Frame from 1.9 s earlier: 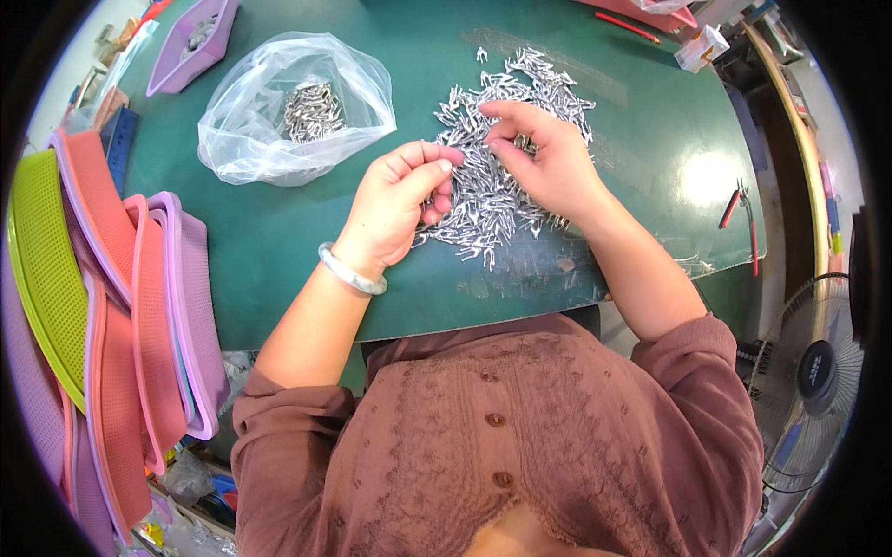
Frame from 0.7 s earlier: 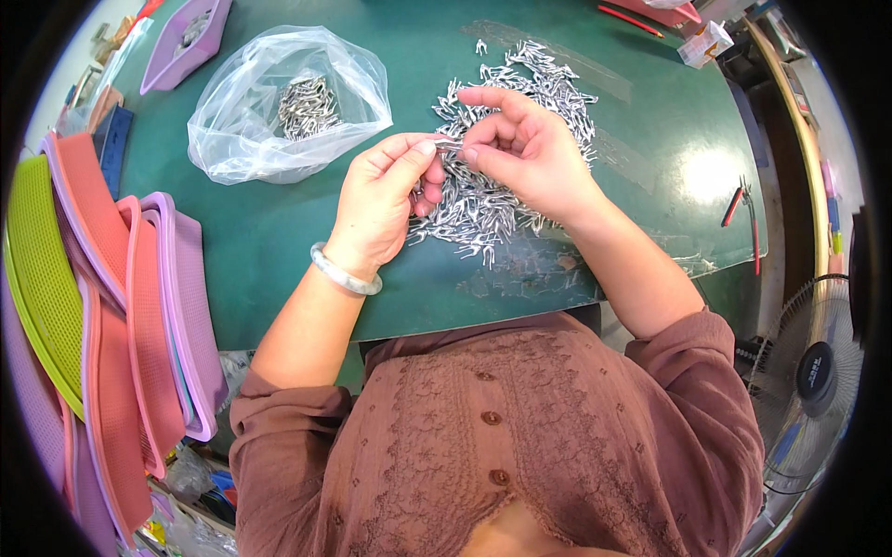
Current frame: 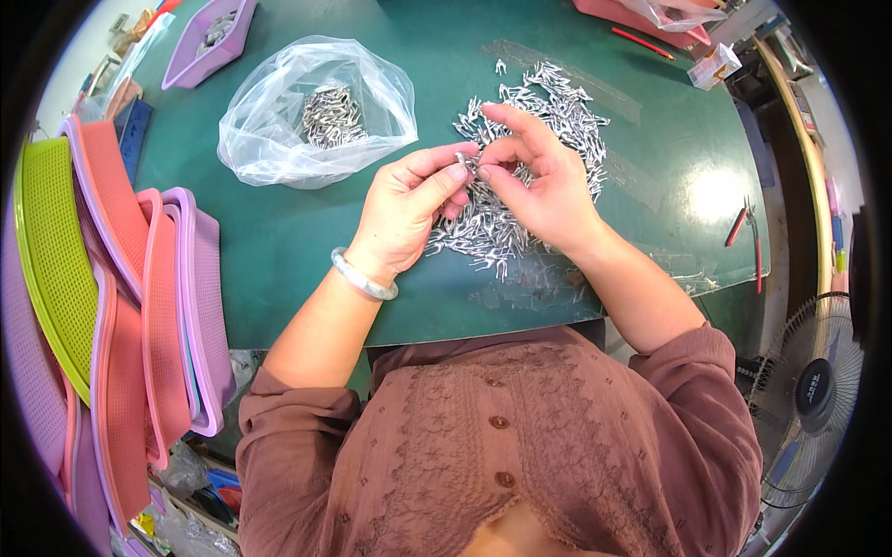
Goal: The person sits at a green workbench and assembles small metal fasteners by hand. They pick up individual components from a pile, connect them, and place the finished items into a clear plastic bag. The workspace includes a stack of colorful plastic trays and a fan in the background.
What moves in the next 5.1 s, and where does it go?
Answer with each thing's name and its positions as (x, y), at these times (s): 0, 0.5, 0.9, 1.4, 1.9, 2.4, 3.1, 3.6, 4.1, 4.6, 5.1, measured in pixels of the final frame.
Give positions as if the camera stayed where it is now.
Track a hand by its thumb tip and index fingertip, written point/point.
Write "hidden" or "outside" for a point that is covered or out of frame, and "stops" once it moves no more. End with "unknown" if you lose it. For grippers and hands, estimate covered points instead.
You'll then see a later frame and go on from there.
handful of metal fasteners: (436, 192) (432, 187) (432, 193) (433, 199) (434, 205) (439, 194) (432, 187) (447, 206) hidden hidden hidden
left hand: (458, 171)/(473, 150) (431, 162)/(446, 161) (443, 160)/(454, 159) (449, 162)/(453, 166) (448, 160)/(459, 164) (444, 156)/(466, 155) (431, 149)/(444, 161) (461, 170)/(472, 170) stops
right hand: (489, 170)/(488, 114) (509, 136)/(499, 103) (492, 149)/(463, 133) (473, 166)/(457, 138) (480, 185)/(467, 138) (487, 174)/(481, 121) (508, 162)/(487, 130) (487, 168)/(479, 122) (487, 170)/(474, 130) (498, 167)/(477, 128) (486, 174)/(473, 123)

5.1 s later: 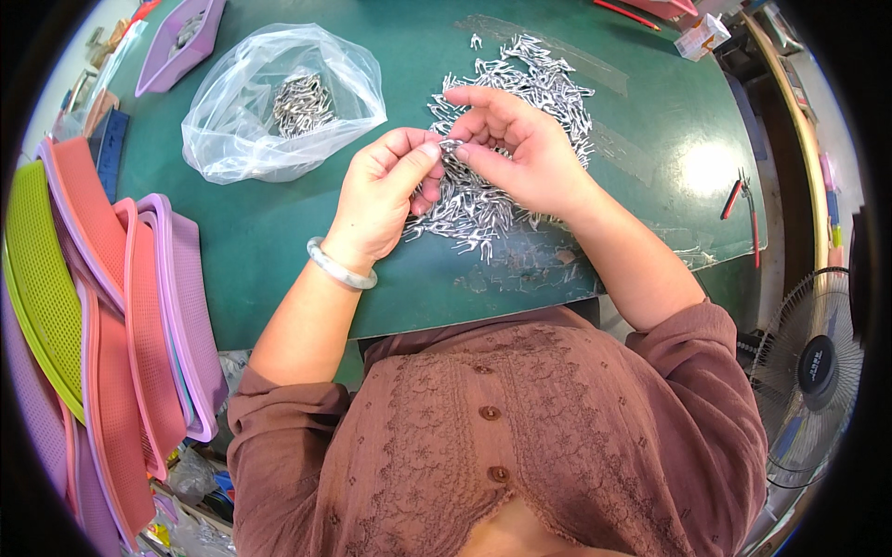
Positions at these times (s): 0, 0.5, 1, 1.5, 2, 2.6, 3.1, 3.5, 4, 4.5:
small forked metal fastener: (449, 145) (444, 147) (448, 148) (453, 154) (459, 162) (467, 169) (473, 174) (467, 178) (487, 154) hidden
left hand: (436, 143)/(442, 149) (442, 150)/(446, 154) (443, 153)/(447, 154) (442, 150)/(446, 154) (446, 158)/(454, 162) (450, 162)/(459, 165) (453, 169)/(461, 172) (433, 157)/(442, 162) (461, 178)/(458, 192) (454, 167)/(462, 170)
right hand: (464, 152)/(447, 99) (456, 156)/(443, 104) (460, 159)/(444, 116) (468, 159)/(444, 117) (475, 154)/(446, 120) (484, 167)/(444, 126) (490, 171)/(448, 132) (486, 181)/(440, 138) (500, 155)/(471, 137) (476, 129)/(460, 112)

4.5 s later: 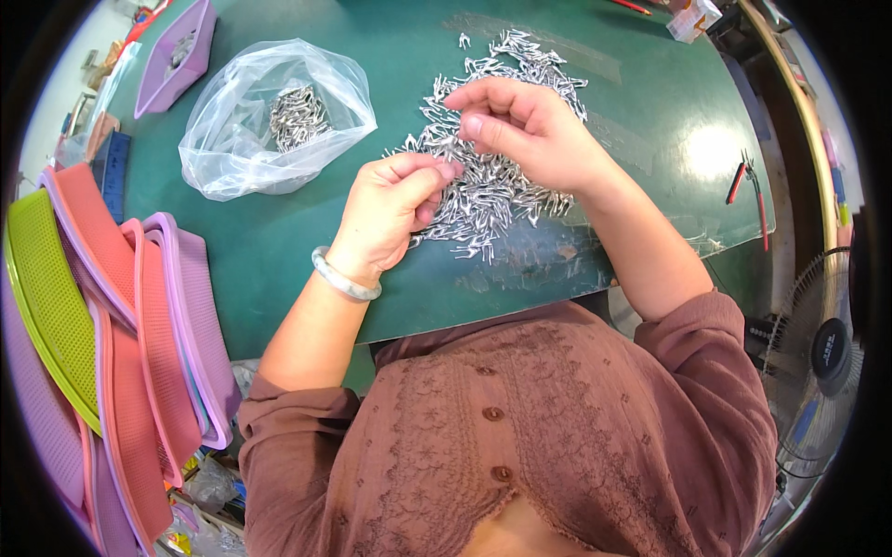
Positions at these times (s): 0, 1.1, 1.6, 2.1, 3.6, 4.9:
small forked metal fastener: hidden (442, 155) (437, 142) (414, 143) hidden hidden
left hand: (448, 169)/(457, 171) (430, 148)/(428, 142) (427, 148)/(435, 134) (404, 144)/(430, 125) (429, 152)/(433, 158) (402, 143)/(429, 143)
right hand: (465, 130)/(450, 114) (454, 159)/(436, 102) (456, 153)/(436, 94) (469, 142)/(455, 88) (468, 151)/(444, 106) (468, 140)/(450, 91)

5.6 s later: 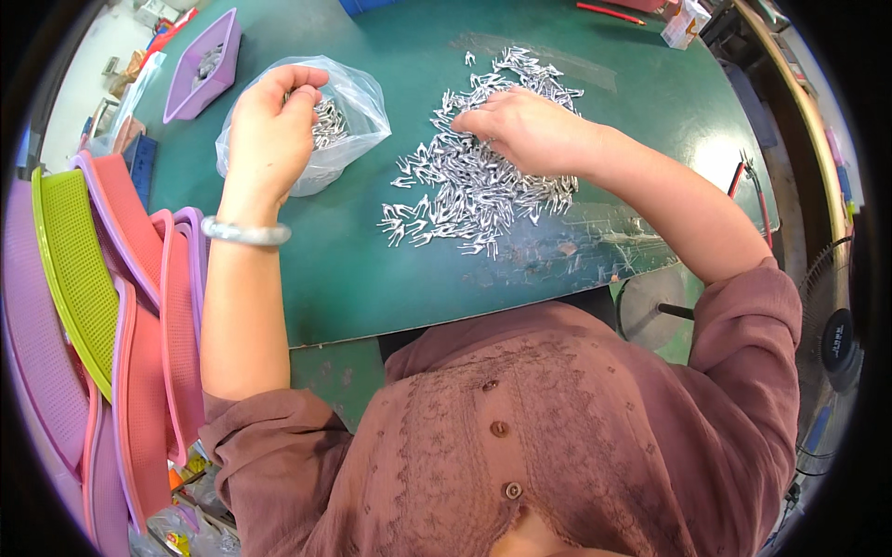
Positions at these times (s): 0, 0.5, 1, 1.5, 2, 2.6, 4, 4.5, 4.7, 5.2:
clear plastic bag: (318, 125) (301, 109) (298, 104) (301, 123) stops
left hand: (312, 88)/(322, 78) (348, 151)/(333, 127) (336, 124)/(319, 108) (434, 181)/(433, 170) (448, 163)/(447, 154) (437, 158)/(444, 159) (440, 155)/(452, 140) (437, 152)/(452, 141) (430, 153)/(444, 145) (439, 155)/(451, 158)
right hand: (498, 137)/(462, 124) (514, 143)/(479, 126) (515, 143)/(482, 124) (506, 138)/(478, 120) (493, 137)/(469, 120) (463, 147)/(445, 120) (463, 153)/(466, 96) (493, 155)/(473, 110) (511, 162)/(485, 136) (508, 151)/(481, 127)

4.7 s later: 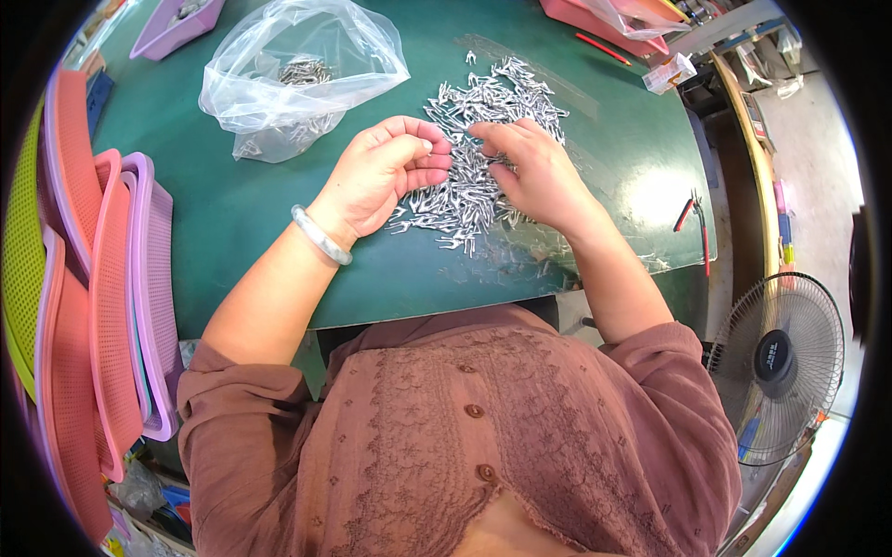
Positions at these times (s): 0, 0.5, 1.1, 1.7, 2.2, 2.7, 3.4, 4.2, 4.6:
left hand: (426, 139)/(441, 134) (434, 143)/(443, 148) (442, 151)/(449, 155) (438, 143)/(441, 151) (439, 145)/(446, 148) (436, 144)/(451, 142) (430, 147)/(440, 144) (452, 167)/(453, 164) (445, 156)/(447, 157)
right hand: (498, 164)/(480, 134) (497, 153)/(477, 125) (475, 144)/(470, 112) (472, 154)/(464, 121) (469, 167)/(471, 115) (469, 163)/(477, 110) (484, 166)/(468, 135) (481, 164)/(476, 114) (472, 164)/(472, 116)

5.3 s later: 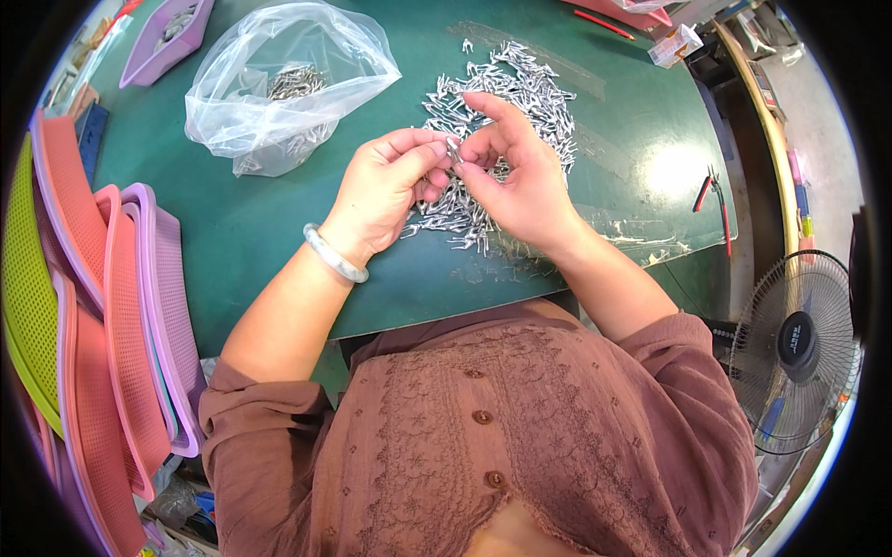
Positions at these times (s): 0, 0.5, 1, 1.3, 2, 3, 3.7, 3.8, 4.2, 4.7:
handful of metal fasteners: hidden (421, 172) (416, 168) (419, 180) (423, 179) (403, 156) hidden hidden hidden hidden
left hand: (440, 146)/(452, 142) (434, 141)/(454, 141) (423, 136)/(440, 141) (438, 145)/(443, 144) (440, 146)/(446, 147) (405, 129)/(419, 131) (447, 153)/(449, 151) (448, 154)/(448, 153) (443, 147)/(442, 144) (446, 150)/(453, 139)
right hand: (468, 168)/(470, 101) (474, 163)/(473, 106) (485, 162)/(467, 129) (480, 155)/(470, 116) (471, 163)/(461, 121) (485, 145)/(466, 105) (466, 161)/(452, 110) (464, 162)/(450, 110) (464, 163)/(457, 107) (471, 164)/(470, 94)

